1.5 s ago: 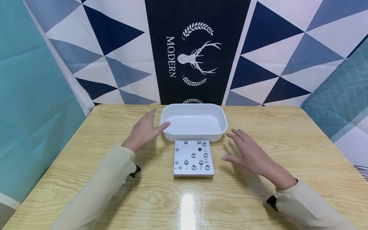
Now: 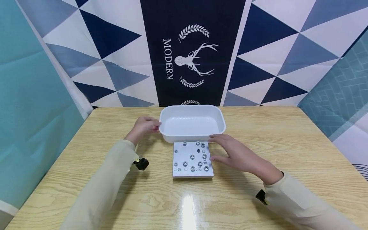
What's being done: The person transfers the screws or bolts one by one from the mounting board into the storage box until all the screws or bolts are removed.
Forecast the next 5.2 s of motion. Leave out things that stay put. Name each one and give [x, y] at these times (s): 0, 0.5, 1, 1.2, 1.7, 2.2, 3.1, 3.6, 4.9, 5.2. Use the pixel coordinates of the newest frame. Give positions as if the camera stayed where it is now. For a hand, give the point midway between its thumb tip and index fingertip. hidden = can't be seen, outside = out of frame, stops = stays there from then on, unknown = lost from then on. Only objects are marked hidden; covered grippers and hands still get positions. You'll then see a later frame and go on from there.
right hand: [216, 149] [213, 148] [210, 149] [209, 150] [206, 148] [206, 148] [206, 147] [206, 147] [207, 143] [207, 142]

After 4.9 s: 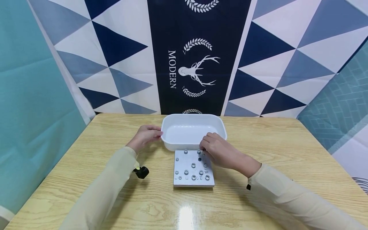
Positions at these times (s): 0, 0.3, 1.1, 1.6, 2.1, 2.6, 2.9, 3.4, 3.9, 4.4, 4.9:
short silver bolt: [204, 151] [204, 151] [200, 140] [201, 128] [197, 119] [194, 119] [195, 122] [193, 133] stops
right hand: [209, 150] [208, 150] [205, 138] [205, 127] [201, 118] [198, 119] [199, 121] [197, 120] [199, 128] [204, 144] [208, 158]

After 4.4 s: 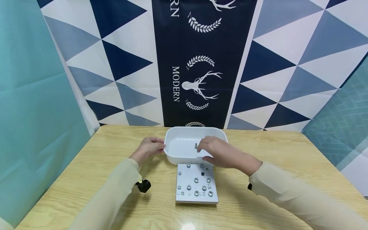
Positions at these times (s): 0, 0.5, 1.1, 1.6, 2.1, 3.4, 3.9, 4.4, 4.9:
right hand: [206, 157] [211, 171] [213, 181] [213, 181] [212, 181] [213, 178] [215, 178] stops

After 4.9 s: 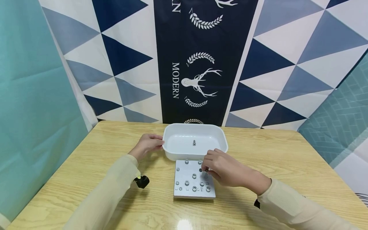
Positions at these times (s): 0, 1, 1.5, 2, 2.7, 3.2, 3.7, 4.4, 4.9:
long silver bolt: [206, 172] [207, 173] [208, 163] [210, 153] [203, 145] [198, 137] [202, 136] [204, 141] [212, 143]
right hand: [212, 172] [212, 166] [213, 158] [212, 150] [210, 139] [205, 132] [205, 131] [207, 136] [210, 138]

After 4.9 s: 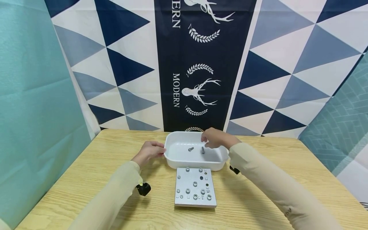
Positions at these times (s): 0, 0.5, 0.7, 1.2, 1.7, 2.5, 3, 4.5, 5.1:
right hand: [210, 145] [213, 153] [213, 158] [212, 172] [213, 188] [214, 197] stops

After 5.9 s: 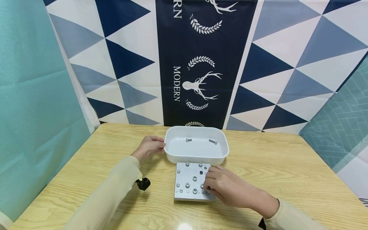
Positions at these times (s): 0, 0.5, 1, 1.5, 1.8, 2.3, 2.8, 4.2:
long silver bolt: [208, 190] [208, 189] [209, 188] [211, 186] [211, 183] [210, 175] [209, 166] [205, 141]
right hand: [213, 189] [213, 189] [214, 189] [216, 186] [217, 183] [215, 175] [214, 166] [210, 142]

